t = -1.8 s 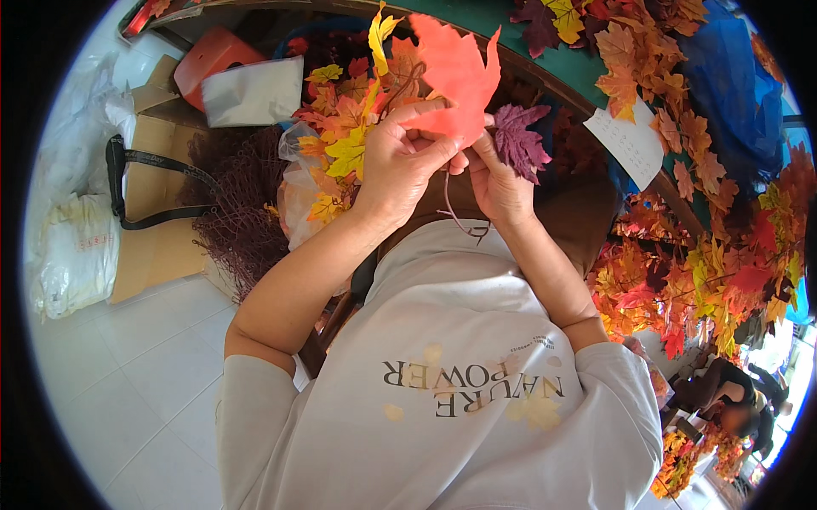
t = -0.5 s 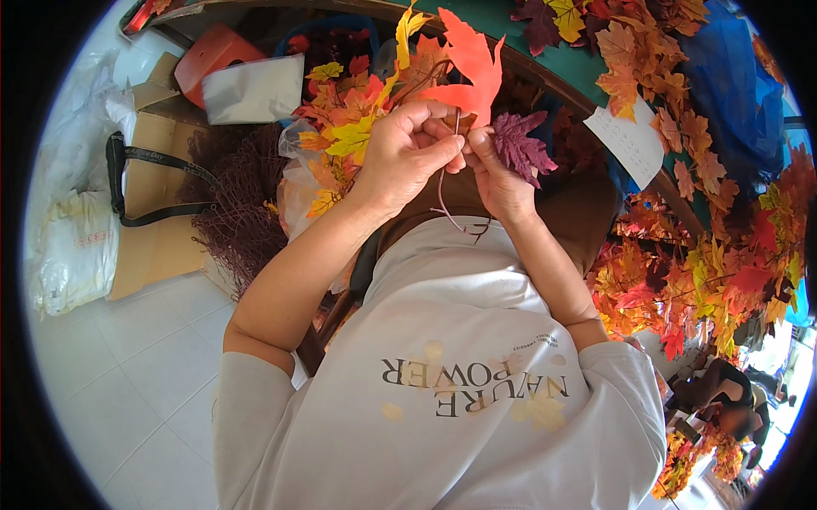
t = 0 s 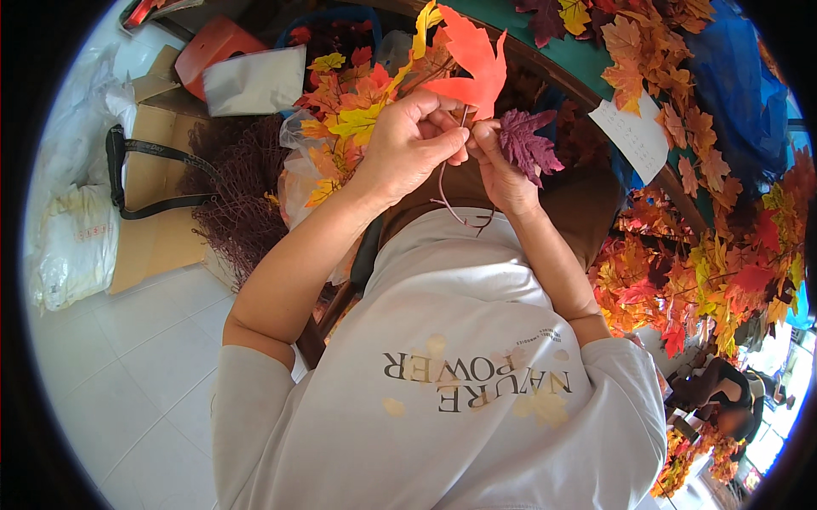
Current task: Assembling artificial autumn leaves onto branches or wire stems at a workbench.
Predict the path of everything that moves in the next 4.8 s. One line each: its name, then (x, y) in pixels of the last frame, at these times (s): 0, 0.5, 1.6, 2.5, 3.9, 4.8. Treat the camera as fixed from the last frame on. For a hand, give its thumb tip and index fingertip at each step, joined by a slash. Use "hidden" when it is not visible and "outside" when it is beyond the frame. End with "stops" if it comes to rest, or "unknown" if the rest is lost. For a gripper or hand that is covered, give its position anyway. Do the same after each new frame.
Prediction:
brown wire branch with autumn leaves: (434, 92) (435, 92) (383, 82) (433, 84) (434, 86) (443, 92)
red maple leaf: (474, 66) (488, 76) hidden hidden (368, 81) (382, 76)
purple maple leaf: (529, 143) (534, 151) (337, 86) (375, 73) (389, 70) (411, 58)
small orange maple leaf: hidden hidden hidden hidden (523, 80) (509, 105)
left hand: (467, 132)/(466, 116) (469, 137)/(467, 132) (400, 100)/(399, 90) (439, 121)/(453, 110) (453, 120)/(449, 90) (462, 123)/(458, 96)
right hand: (484, 130)/(478, 130) (485, 133)/(477, 135) (425, 174)/(443, 121) (709, 110)/(711, 100) (501, 106)/(491, 97) (492, 111)/(475, 125)

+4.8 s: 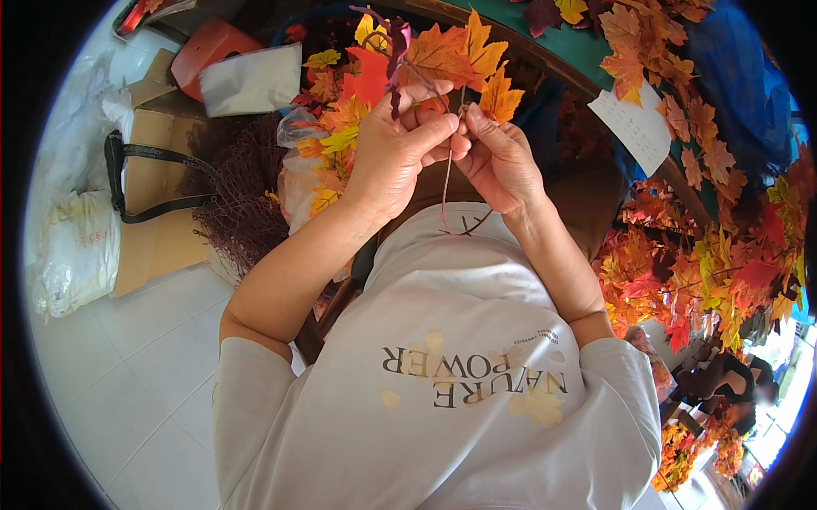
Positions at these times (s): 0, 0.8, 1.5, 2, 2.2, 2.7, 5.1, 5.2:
brown wire branch with autumn leaves: (431, 87) (434, 88) (441, 87) (415, 87) (390, 70) (364, 52) (412, 67) (413, 70)
red maple leaf: (368, 74) (375, 71) (386, 63) (355, 64) hidden hidden hidden hidden
purple maple leaf: (397, 54) (412, 59) (432, 100) (400, 130) (321, 96) (301, 73) (316, 80) (316, 82)
small orange maple leaf: (500, 97) (498, 106) (504, 114) (484, 116) (444, 47) (403, 24) (440, 42) (436, 42)
left hand: (451, 118)/(447, 91) (452, 123)/(452, 93) (463, 124)/(460, 96) (438, 109)/(434, 101) (402, 77)/(398, 70) (404, 93)/(405, 88) (439, 106)/(434, 92) (438, 107)/(434, 92)
right hand: (483, 104)/(466, 120) (475, 112)/(462, 118) (478, 122)/(475, 128) (464, 124)/(449, 122) (421, 165)/(407, 152) (480, 117)/(496, 91) (479, 84)/(463, 80) (471, 92)/(457, 86)

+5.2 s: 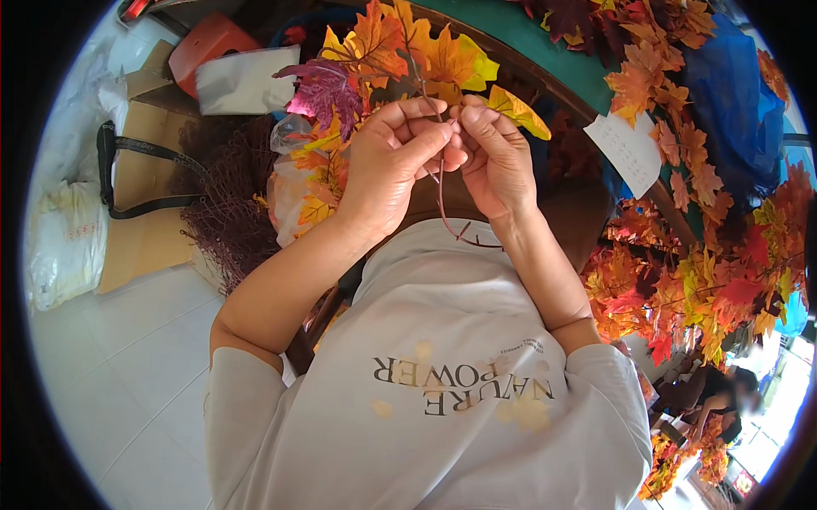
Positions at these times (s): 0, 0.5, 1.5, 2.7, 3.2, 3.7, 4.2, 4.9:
brown wire branch with autumn leaves: (421, 87) (423, 84) (437, 89) (442, 99) (441, 100) (444, 104) (443, 111) (444, 113)
purple maple leaf: (324, 91) (328, 91) (345, 86) (356, 81) (358, 80) (360, 79) stops
small orange maple leaf: (448, 61) (450, 63) (471, 62) (466, 79) hidden hidden hidden (465, 101)
yellow-green maple leaf sprig: (516, 111) (508, 118) (506, 139) stops
left hand: (445, 127)/(441, 111) (448, 129)/(444, 110) (454, 134)/(456, 110) (456, 138)/(456, 119) (455, 141)/(456, 118) (456, 145)/(457, 122) (454, 145)/(454, 127) (455, 144)/(450, 129)
right hand: (476, 113)/(463, 106) (478, 118)/(462, 109) (472, 130)/(462, 121) (477, 134)/(465, 129) (477, 132)/(465, 128) (478, 136)/(466, 134) (479, 141)/(466, 139) (484, 142)/(469, 140)

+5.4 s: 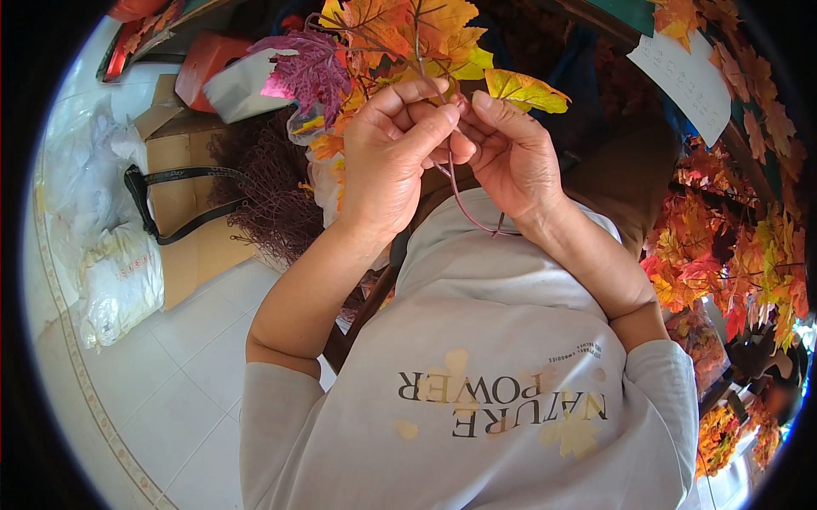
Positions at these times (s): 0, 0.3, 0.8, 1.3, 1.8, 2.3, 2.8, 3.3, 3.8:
brown wire branch with autumn leaves: (421, 71) (422, 69) (427, 63) (332, 58) (389, 35) (454, 60) (416, 48) (412, 45) (405, 40)
red maple leaf: hidden hidden hidden (246, 115) (300, 64) (355, 26) hidden hidden hidden
purple maple leaf: (310, 71) (311, 71) (304, 79) (293, 44) (284, 16) outside outside outside outside
small orange maple leaf: (457, 45) (456, 31) (455, 12) hidden hidden hidden hidden hidden hidden
yellow-green maple leaf sprig: (523, 91) (530, 107) (531, 113) (420, 36) (461, 35) (513, 86) (492, 70) (486, 70) (484, 68)
left hand: (449, 109)/(445, 87) (450, 111)/(446, 89) (450, 110)/(448, 83) (372, 59)/(392, 58) (422, 91)/(425, 79) (465, 121)/(472, 110) (421, 99)/(426, 88) stops
right hand: (489, 95)/(470, 97) (483, 102)/(469, 97) (473, 114)/(473, 87) (450, 116)/(429, 113) (439, 112)/(434, 81) unknown

